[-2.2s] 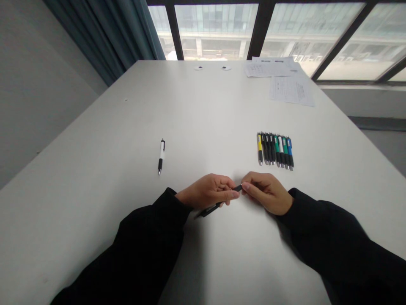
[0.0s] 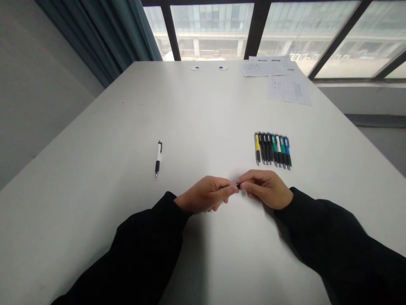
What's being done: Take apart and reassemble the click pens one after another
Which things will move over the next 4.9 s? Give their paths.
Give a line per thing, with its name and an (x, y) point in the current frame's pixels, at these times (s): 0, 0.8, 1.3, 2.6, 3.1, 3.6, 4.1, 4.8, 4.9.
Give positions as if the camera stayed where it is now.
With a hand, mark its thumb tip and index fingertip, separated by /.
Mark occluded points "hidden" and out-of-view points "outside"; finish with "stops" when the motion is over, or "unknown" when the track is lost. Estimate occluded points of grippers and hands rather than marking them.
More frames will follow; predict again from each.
black click pen: (218, 197) (209, 198) (209, 197) (207, 198) (208, 198) (208, 198) (209, 198) (210, 201) (211, 202)
thin ink refill: hidden hidden (228, 178) (232, 176) (232, 175) (232, 175) (232, 174) (237, 178) (240, 180)
left hand: (237, 188)/(230, 200) (232, 179)/(232, 186) (232, 184)/(231, 191) (225, 186)/(227, 193) (226, 186)/(226, 193) (227, 185)/(226, 193) (227, 185)/(226, 193) (232, 188)/(230, 197) (234, 190)/(233, 200)
right hand: (240, 186)/(238, 186) (240, 183)/(239, 182) (240, 179)/(236, 176) (251, 179)/(252, 179) (248, 184)/(243, 172) (250, 184)/(240, 174) (246, 183)/(245, 176) (243, 184)/(240, 183) (241, 183)/(238, 184)

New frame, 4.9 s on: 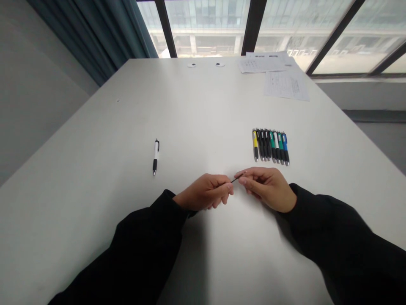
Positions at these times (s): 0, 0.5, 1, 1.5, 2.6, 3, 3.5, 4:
black click pen: (209, 199) (223, 198) (225, 195) (224, 192) (224, 192) (222, 177) (224, 187) (226, 188)
thin ink refill: (237, 177) (254, 188) (254, 186) (254, 185) (254, 185) (266, 193) (263, 171) (255, 166)
left hand: (232, 186)/(231, 197) (233, 170)/(228, 170) (230, 168)/(226, 169) (220, 155)/(211, 166) (235, 182)/(217, 179) (232, 163)/(230, 167) (236, 175)/(239, 184) (240, 177)/(242, 190)
right hand: (238, 180)/(236, 181) (251, 171)/(258, 180) (250, 168)/(259, 177) (259, 161)/(271, 172) (247, 176)/(260, 181) (260, 188)/(265, 190) (266, 161)/(270, 161) (261, 157)/(263, 158)

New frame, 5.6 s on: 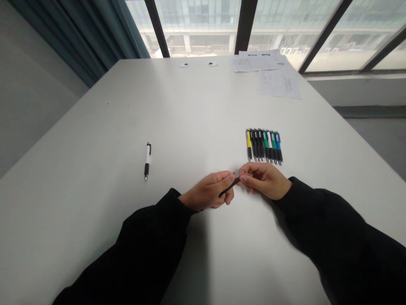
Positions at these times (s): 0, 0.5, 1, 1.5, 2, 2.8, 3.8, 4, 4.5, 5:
silver cone pen tip: (233, 174) (233, 174) (233, 174) (233, 174) (233, 174) (233, 174) (233, 174) (233, 174) (238, 175) (244, 177)
small pen spring: hidden hidden hidden (242, 169) (241, 175) (242, 179) hidden hidden (243, 176) hidden
right hand: (240, 179)/(240, 182) (237, 185)/(234, 173) (238, 183)/(239, 177) (245, 170)/(245, 170) (248, 175)/(242, 171) (243, 183)/(237, 180) (242, 185)/(244, 185) (244, 185)/(240, 178) (239, 179)/(236, 179) (246, 179)/(244, 176)

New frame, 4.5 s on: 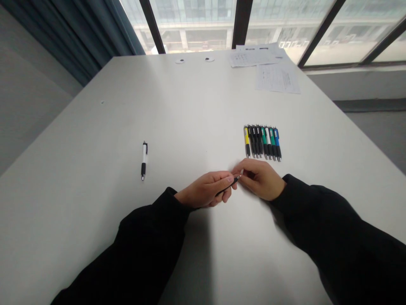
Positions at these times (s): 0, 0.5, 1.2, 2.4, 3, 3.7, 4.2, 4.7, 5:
black click pen: (221, 191) (220, 191) (221, 192) (221, 192) (227, 188) (229, 162) (218, 179) (220, 183) (216, 169)
silver cone pen tip: (236, 173) (241, 174) (239, 177) (240, 177) hidden hidden hidden (222, 214) (226, 193)
left hand: (234, 177)/(234, 189) (234, 176)/(233, 188) (234, 177)/(235, 190) (236, 177)/(233, 193) (242, 189)/(232, 199) (223, 168)/(222, 163) (219, 166)/(220, 146) (222, 166)/(223, 154) (217, 157)/(211, 143)
right hand: (237, 176)/(234, 177) (244, 177)/(242, 173) (239, 179)/(239, 178) (238, 183)/(236, 179) (235, 181)/(253, 192) (252, 155)/(257, 175) (220, 204)/(227, 218) (221, 205)/(233, 218) (224, 200)/(234, 208)

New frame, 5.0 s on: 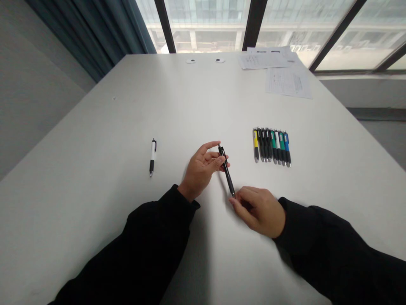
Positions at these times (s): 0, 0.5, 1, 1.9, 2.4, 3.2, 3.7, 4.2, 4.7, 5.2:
black click pen: (226, 170) (246, 151) (252, 145) stops
white click pen with black grip: (153, 158) (153, 158) (153, 158) (185, 161) (205, 164) (238, 153) (238, 153) (238, 153) (238, 157) (237, 159)
left hand: (227, 158)/(220, 144) (222, 156)/(214, 149) (224, 156)/(218, 154) (170, 150)/(166, 145) (197, 167)/(198, 165) (213, 155)/(211, 152) (212, 155)/(211, 150) (212, 153)/(212, 153) (210, 154)/(211, 162) (210, 152)/(208, 170)
right hand: (232, 202)/(241, 211) (250, 165)/(254, 173) (250, 162)/(256, 172) (247, 168)/(255, 177) (244, 173)/(247, 166) (266, 157)/(267, 154) (265, 155)/(267, 154) (267, 153)/(267, 155) (267, 154)/(264, 162) (266, 154)/(265, 173)

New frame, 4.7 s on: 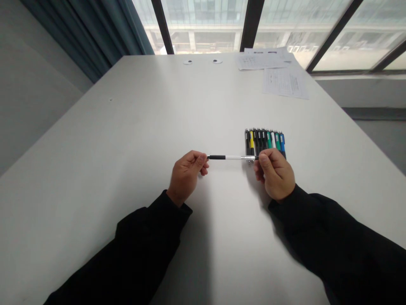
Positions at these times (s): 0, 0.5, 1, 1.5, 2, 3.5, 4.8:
white click pen with black grip: (232, 158) (232, 159) (231, 162) (232, 164) (234, 160) (231, 157) (218, 197)
left hand: (205, 154)/(206, 163) (204, 153)/(204, 171) (204, 153)/(200, 177) (205, 154)/(203, 178) (209, 155)/(210, 167) (208, 159)/(208, 156) (237, 194)/(226, 197)
right hand: (262, 155)/(260, 162) (261, 155)/(260, 173) (262, 155)/(262, 177) (263, 156)/(264, 180) (266, 155)/(263, 172) (259, 157)/(259, 157) (245, 176)/(244, 190)

